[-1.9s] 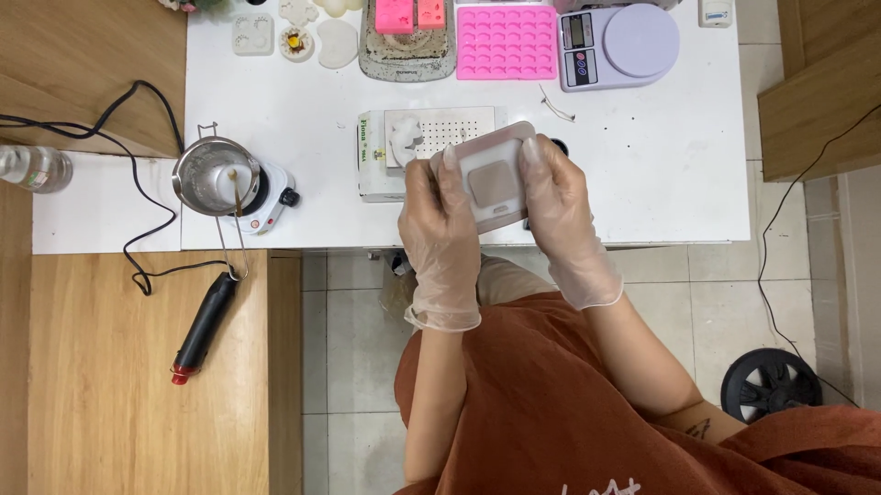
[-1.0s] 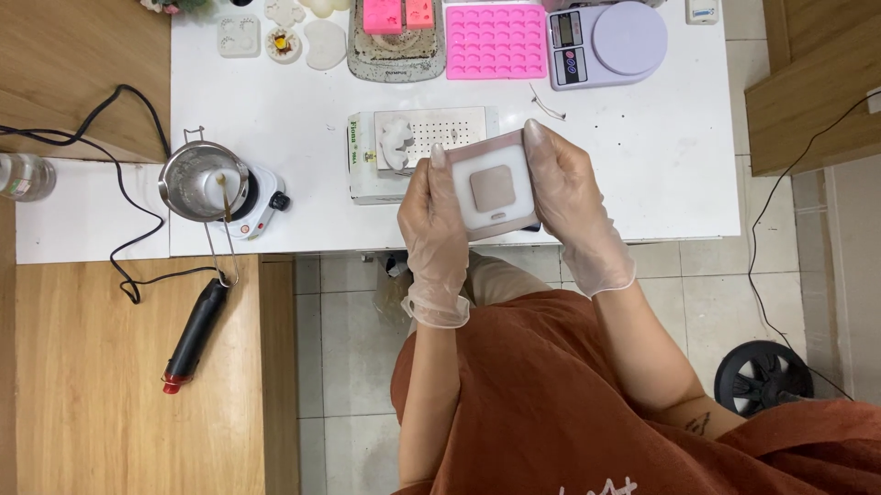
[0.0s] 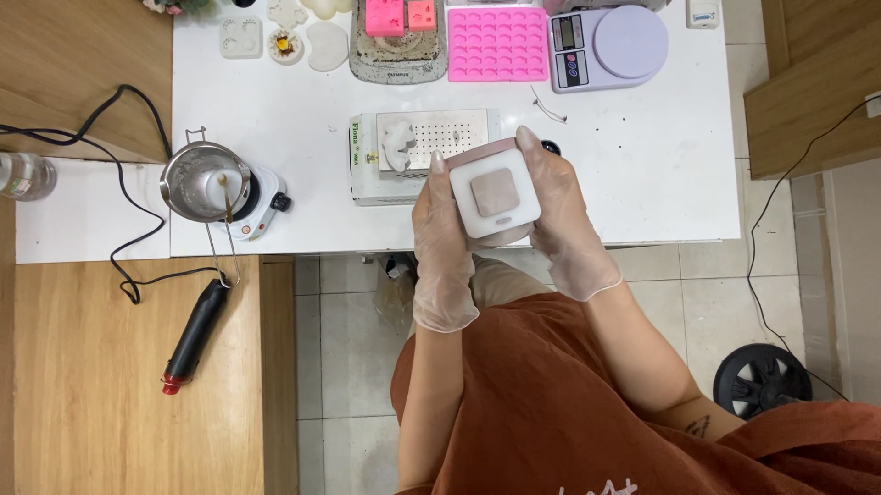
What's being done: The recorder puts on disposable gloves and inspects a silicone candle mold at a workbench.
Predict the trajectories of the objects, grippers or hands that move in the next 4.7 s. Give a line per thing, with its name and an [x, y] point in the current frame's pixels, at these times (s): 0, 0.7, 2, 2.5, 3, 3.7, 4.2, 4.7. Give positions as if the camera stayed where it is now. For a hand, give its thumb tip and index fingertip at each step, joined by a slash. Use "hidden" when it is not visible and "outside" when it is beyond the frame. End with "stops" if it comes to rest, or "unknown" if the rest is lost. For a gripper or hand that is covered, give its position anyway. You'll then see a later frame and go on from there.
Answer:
left hand: [433, 161]/[466, 150] [434, 164]/[476, 155] [440, 159]/[473, 154] [441, 160]/[475, 151] [437, 167]/[462, 151] [437, 165]/[453, 150] [445, 173]/[452, 151] [434, 172]/[446, 156]
right hand: [525, 131]/[492, 157] [525, 134]/[485, 156] [524, 131]/[485, 154] [524, 135]/[485, 152] [516, 139]/[483, 150] [514, 143]/[487, 148] [510, 137]/[481, 153] [506, 143]/[471, 166]

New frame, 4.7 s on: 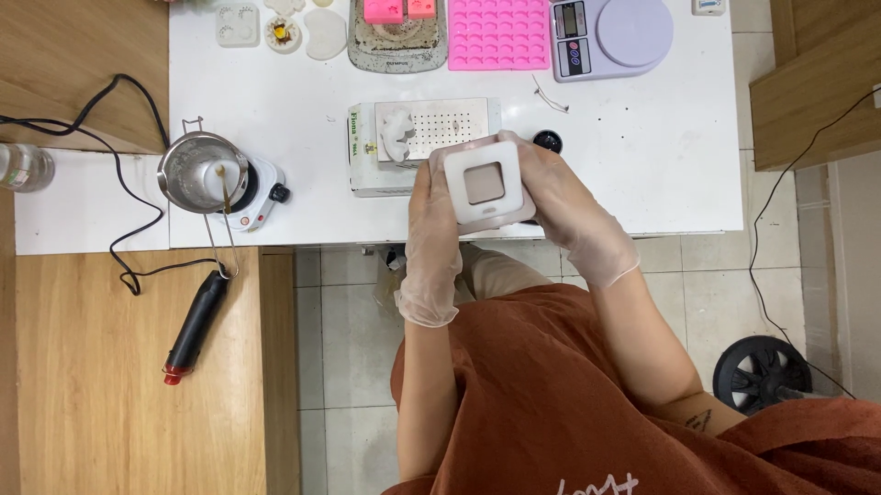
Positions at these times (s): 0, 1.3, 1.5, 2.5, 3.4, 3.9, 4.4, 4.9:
mauve square silicone mold: [483, 186] [499, 207] [501, 202] [514, 220] [482, 220] [486, 220] [462, 218] [450, 206]
white square wax frame: [483, 183] [498, 207] [501, 202] [511, 219] [602, 160] [586, 162] [523, 147] [527, 127]
left hand: [438, 162]/[450, 145] [463, 165]/[487, 171] [462, 164]/[484, 165] [523, 262]/[499, 151] [489, 243]/[473, 172] [487, 240]/[476, 175] [461, 237]/[449, 176] [445, 229]/[435, 178]
right hand: [513, 133]/[476, 157] [489, 182]/[506, 187] [493, 175]/[508, 184] [503, 173]/[500, 196] [576, 114]/[591, 153] [578, 105]/[573, 153] [558, 119]/[531, 129] [559, 123]/[539, 118]

